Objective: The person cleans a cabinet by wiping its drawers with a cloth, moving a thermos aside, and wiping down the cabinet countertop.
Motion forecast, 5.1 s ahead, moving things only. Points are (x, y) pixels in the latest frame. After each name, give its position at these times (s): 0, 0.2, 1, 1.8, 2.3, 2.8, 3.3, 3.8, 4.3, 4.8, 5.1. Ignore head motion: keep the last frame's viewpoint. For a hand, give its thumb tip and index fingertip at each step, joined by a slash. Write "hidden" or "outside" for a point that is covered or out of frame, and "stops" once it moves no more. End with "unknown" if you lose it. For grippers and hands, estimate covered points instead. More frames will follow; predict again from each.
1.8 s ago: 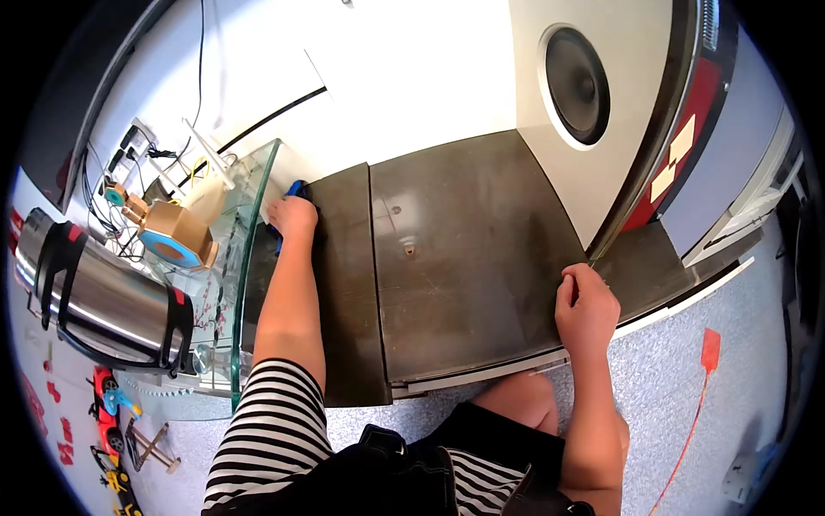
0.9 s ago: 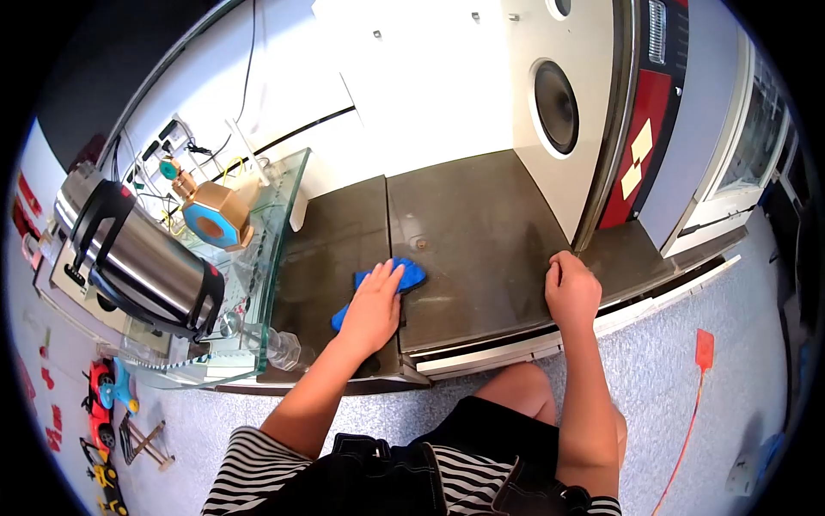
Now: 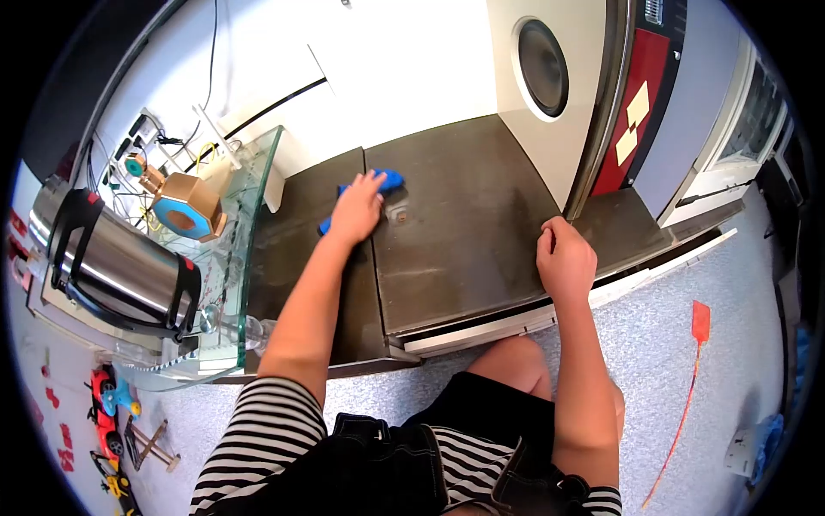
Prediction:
blue cleaning cloth: (366, 193) (389, 282) (346, 235) (345, 295) (313, 188) (314, 195) (332, 250) (318, 193) (303, 181) (313, 202) (324, 259)
left hand: (378, 199)/(380, 176) (396, 297)/(412, 272) (361, 244)/(355, 218) (358, 312)/(354, 279) (325, 189)/(317, 176) (324, 202)/(316, 184) (341, 265)/(335, 234) (325, 199)/(317, 181) (309, 184)/(301, 172) (321, 212)/(313, 193) (334, 273)/(324, 245)

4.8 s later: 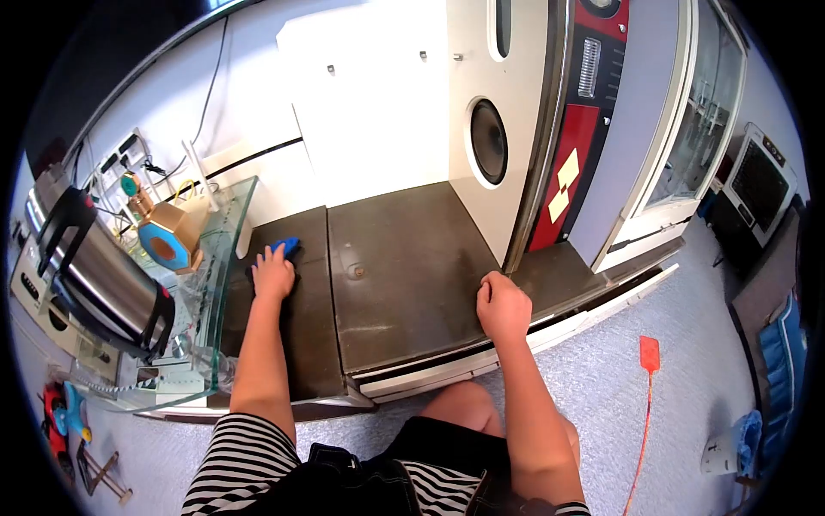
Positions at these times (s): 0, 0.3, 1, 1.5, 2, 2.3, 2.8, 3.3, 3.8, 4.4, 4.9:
blue cleaning cloth: (278, 253) (288, 305) (285, 229) (302, 251) (328, 293) (330, 234) (351, 226) (454, 318) (509, 285) (521, 282) (543, 267)
left hand: (285, 262)/(278, 244) (296, 319)/(288, 293) (294, 234)/(286, 221) (312, 259)/(306, 239) (334, 308)/(333, 281) (335, 240)/(330, 223) (359, 237)/(358, 218) (493, 334)/(508, 294) (445, 273)/(463, 274) (460, 282)/(472, 288) (455, 285)/(471, 291)
right hand: (486, 286)/(488, 286) (486, 286)/(487, 286) (485, 284)/(486, 285) (486, 285)/(487, 286) (484, 287)/(486, 287) (484, 285)/(486, 286) (484, 285)/(487, 286) (479, 303)/(495, 273) (533, 278)/(533, 269) (495, 294)/(533, 279) (539, 272)/(555, 256)

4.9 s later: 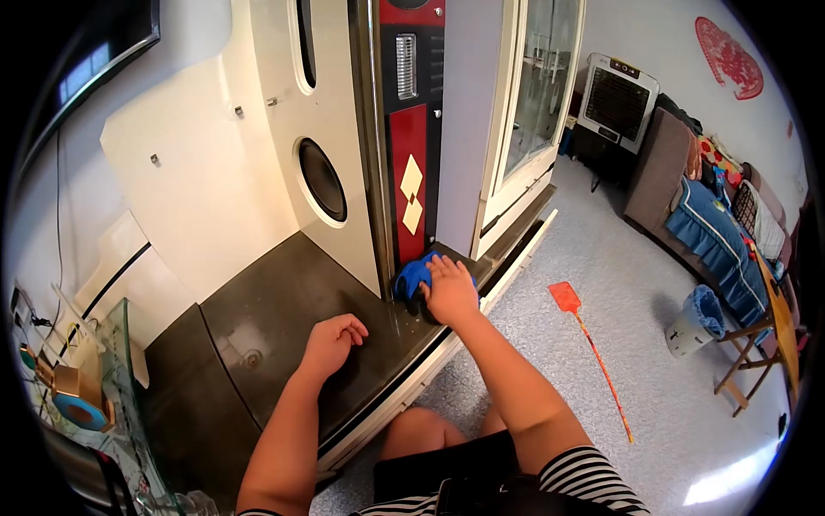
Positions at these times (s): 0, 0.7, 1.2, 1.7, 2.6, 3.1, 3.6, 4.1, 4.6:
blue cleaning cloth: (423, 277) (406, 316) (428, 269) (413, 310) (441, 280) (453, 268) (442, 291) (445, 283) (437, 289)
right hand: (421, 284)/(430, 262) (404, 338)/(414, 307) (426, 274)/(435, 254) (415, 329)/(413, 304) (407, 298)/(423, 275) (414, 268)/(432, 252) (408, 305)/(409, 286) (415, 296)/(417, 281) (407, 302)/(405, 290)

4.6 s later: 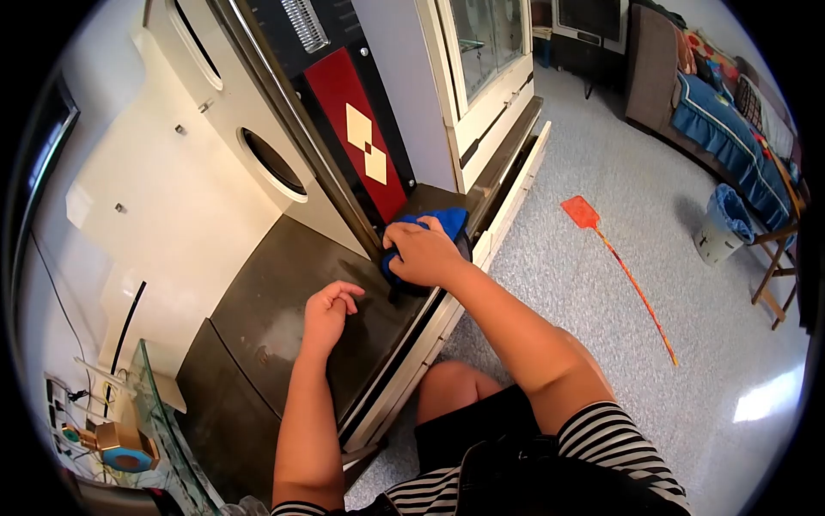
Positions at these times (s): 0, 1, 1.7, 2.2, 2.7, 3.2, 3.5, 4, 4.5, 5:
blue cleaning cloth: (427, 236) (434, 254) (452, 221) (411, 299) (449, 234) (422, 294) (417, 294) (463, 225) (415, 308) (450, 244)
right hand: (397, 259)/(393, 246) (415, 278)/(410, 261) (444, 230)/(439, 216) (402, 328)/(397, 313) (445, 251)/(438, 239) (408, 325)/(401, 308) (402, 335)/(397, 319) (448, 238)/(446, 224) (393, 346)/(388, 330) (434, 274)/(431, 258)

